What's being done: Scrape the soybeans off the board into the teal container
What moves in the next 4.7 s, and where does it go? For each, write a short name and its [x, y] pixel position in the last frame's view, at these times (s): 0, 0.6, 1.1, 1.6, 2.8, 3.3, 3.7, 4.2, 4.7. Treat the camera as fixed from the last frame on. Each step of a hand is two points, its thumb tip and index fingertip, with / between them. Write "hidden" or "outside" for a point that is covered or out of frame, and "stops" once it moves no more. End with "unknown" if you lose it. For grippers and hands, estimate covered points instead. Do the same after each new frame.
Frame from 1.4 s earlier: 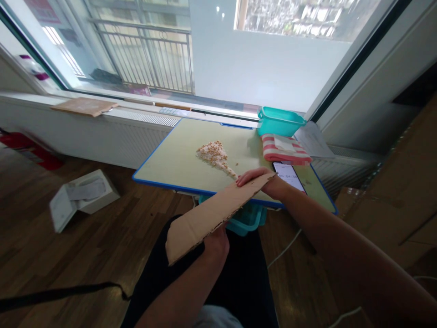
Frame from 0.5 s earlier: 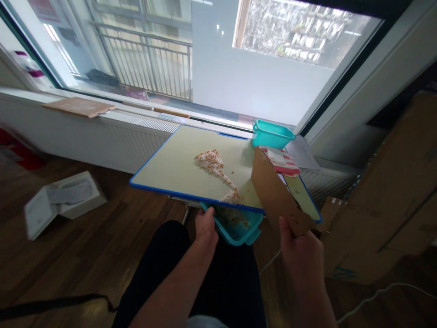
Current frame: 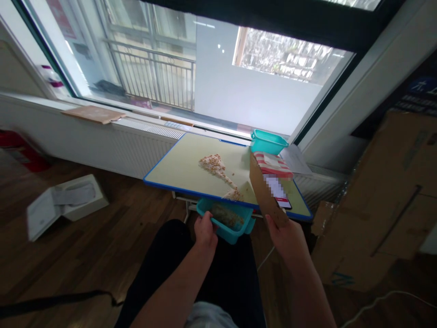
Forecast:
brown cardboard strip: [265, 191] [260, 192] [255, 195] [247, 202] [192, 192] [205, 198] [209, 201] [212, 204] [220, 198]
shallow teal container: [226, 220] [223, 216] [219, 216] [216, 215] [213, 212] [221, 215] [229, 218] stops
left hand: [212, 215]/[208, 216] [212, 211]/[208, 214] [209, 212]/[203, 215] [207, 211]/[201, 214] [195, 207]/[191, 205] [203, 208]/[198, 207] [212, 212]/[206, 209] [217, 213]/[212, 213] [221, 213]/[216, 214]
right hand: [268, 216]/[268, 216] [265, 215]/[265, 219] [257, 222]/[256, 224] [250, 230]/[248, 231] [212, 174]/[211, 175] [228, 181]/[225, 183] [233, 186]/[230, 188] [239, 197]/[235, 195] [246, 198]/[242, 194]

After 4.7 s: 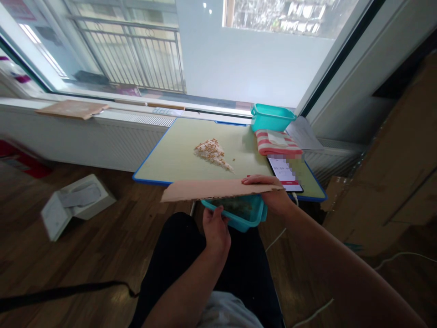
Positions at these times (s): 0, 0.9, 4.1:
brown cardboard strip: [220, 190] [240, 173] [273, 218]
shallow teal container: [236, 210] [235, 207] [224, 207]
left hand: [223, 205]/[218, 206] [224, 204]/[218, 206] [208, 202]/[204, 205]
right hand: [250, 187]/[245, 183] [266, 186]/[258, 178] [284, 241]/[283, 226]

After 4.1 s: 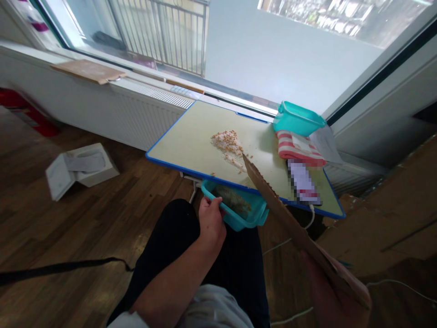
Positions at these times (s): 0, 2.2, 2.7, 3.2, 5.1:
brown cardboard strip: [295, 230] hidden [240, 104] [231, 116] hidden
shallow teal container: [236, 205] [224, 203] [218, 201] [216, 199] [222, 203]
left hand: [221, 197]/[216, 199] [210, 195]/[204, 198] [201, 196]/[197, 197] [198, 195]/[195, 194] [201, 197]/[197, 200]

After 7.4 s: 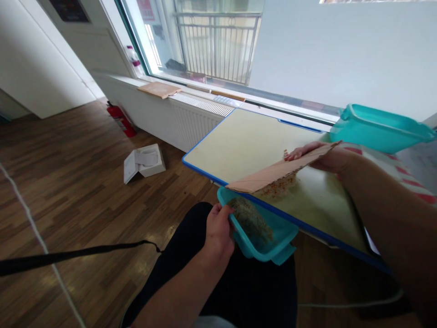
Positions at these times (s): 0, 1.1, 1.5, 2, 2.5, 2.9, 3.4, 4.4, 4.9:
brown cardboard strip: [280, 169] [290, 191] [296, 199] [307, 214] [318, 230] [317, 222] [337, 224] [386, 228] [384, 224]
shallow teal container: [258, 225] [289, 248] [297, 254] [312, 263] [327, 275] [335, 279] [317, 268] [303, 259] [302, 260]
pile of soybeans and grains: [278, 187] [291, 205] [300, 166] [305, 169] [310, 173] [313, 174] [320, 207] stops
left hand: [234, 208]/[227, 210] [261, 218]/[254, 218] [271, 225]/[265, 216] [276, 230]/[269, 217] [271, 231]/[269, 224] [299, 241]/[290, 231] [290, 237]/[283, 234] [279, 231]/[273, 228] [279, 231]/[273, 228]
right hand: [304, 155]/[298, 157] [326, 175]/[314, 174] [333, 182]/[320, 179] [353, 190]/[335, 189] [363, 207]/[347, 202] [373, 201]/[360, 198] unknown

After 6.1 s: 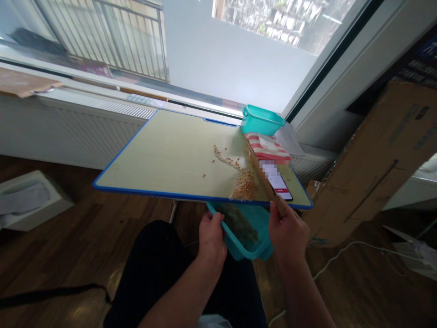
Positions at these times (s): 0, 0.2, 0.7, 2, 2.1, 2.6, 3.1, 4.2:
brown cardboard strip: [264, 179] [268, 178] [270, 176] [280, 175] [273, 178] [269, 178] [264, 177] [221, 130]
left hand: [224, 213]/[219, 215] [225, 213]/[219, 214] [224, 214]/[219, 214] [222, 215]/[216, 215] [222, 215]/[217, 215] [222, 215]/[217, 214] [223, 215]/[217, 215] [213, 216]/[210, 214]
right hand: [275, 205]/[277, 195] [278, 205]/[280, 197] [277, 202]/[281, 194] [284, 203]/[289, 199] [281, 204]/[286, 198] [277, 205]/[281, 198] [276, 206]/[277, 197] [237, 139]/[238, 137]

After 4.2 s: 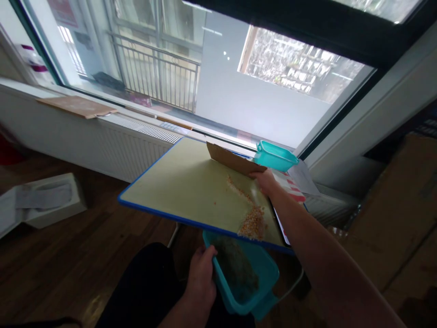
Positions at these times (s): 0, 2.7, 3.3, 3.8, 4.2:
brown cardboard strip: [236, 161] [253, 220] [254, 229] [251, 220] hidden
shallow teal container: [241, 272] [230, 269] [254, 278] [253, 277] [249, 277]
pile of soybeans and grains: [253, 221] [258, 234] [257, 232] stops
left hand: [218, 250]/[216, 247] [203, 245]/[200, 239] [225, 249]/[219, 237] [228, 258]/[223, 254] [227, 256]/[222, 252]
right hand: [250, 172]/[251, 169] [272, 213]/[262, 207] [277, 216]/[265, 212] [277, 215]/[272, 209] unknown

